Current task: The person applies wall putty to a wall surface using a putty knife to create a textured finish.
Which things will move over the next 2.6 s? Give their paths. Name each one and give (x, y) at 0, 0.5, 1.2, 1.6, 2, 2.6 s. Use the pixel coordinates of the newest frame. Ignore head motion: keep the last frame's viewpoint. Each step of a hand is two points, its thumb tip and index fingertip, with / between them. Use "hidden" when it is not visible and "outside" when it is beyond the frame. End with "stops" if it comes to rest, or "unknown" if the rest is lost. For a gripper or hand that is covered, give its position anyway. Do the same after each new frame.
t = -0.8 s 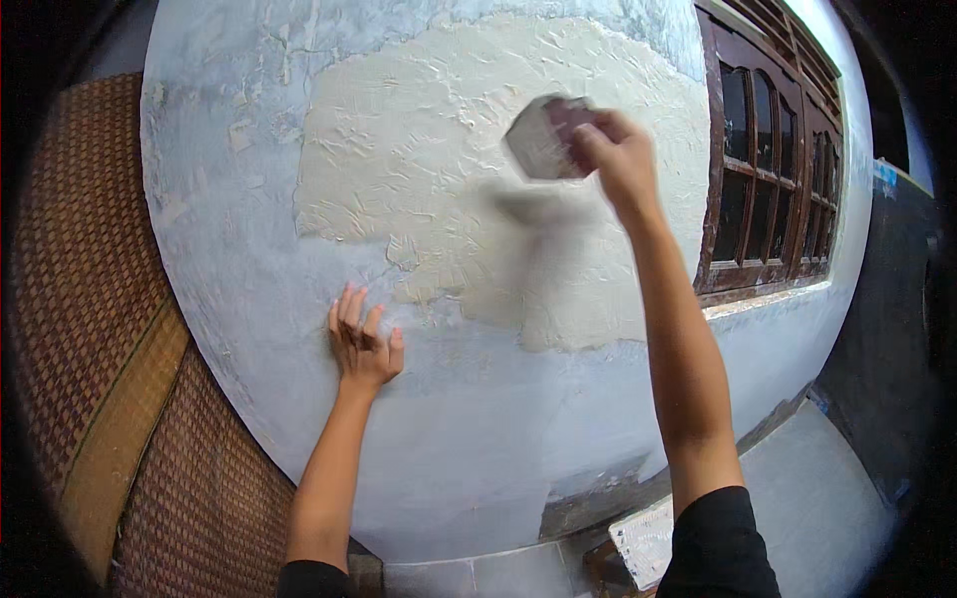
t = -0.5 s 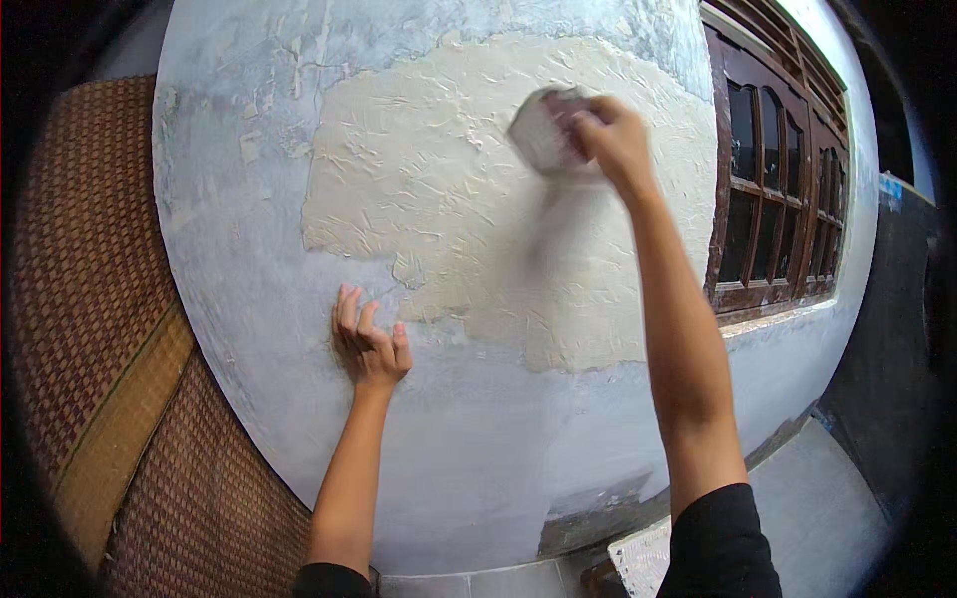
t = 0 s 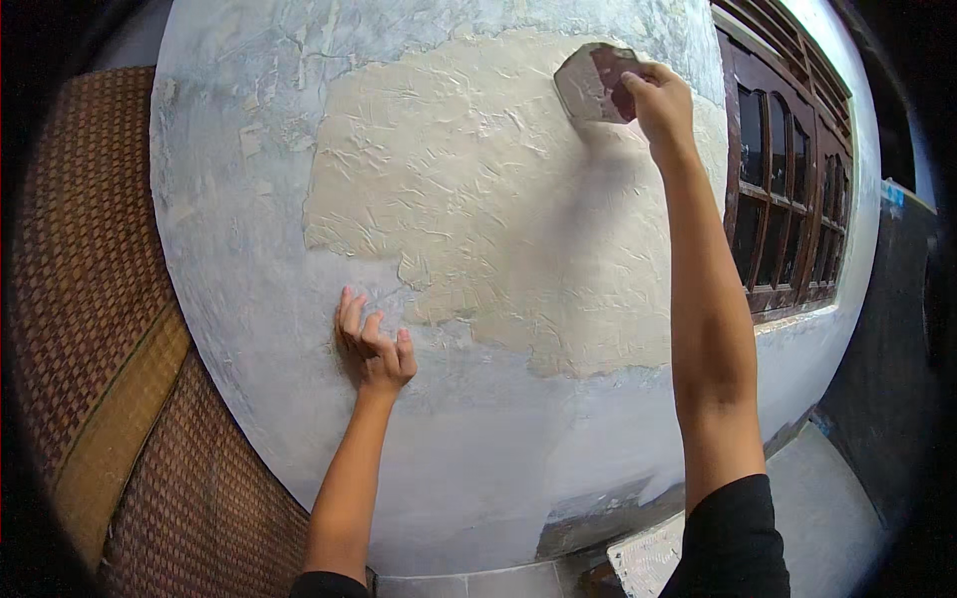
maroon putty scraper: (597, 84) (585, 110) (573, 115) (559, 123) (519, 116) (654, 100)
right hand: (613, 76)/(612, 71) (615, 102)/(612, 95) (608, 103)/(609, 97) (597, 106)/(597, 100) (561, 95)/(561, 89) (668, 89)/(664, 88)

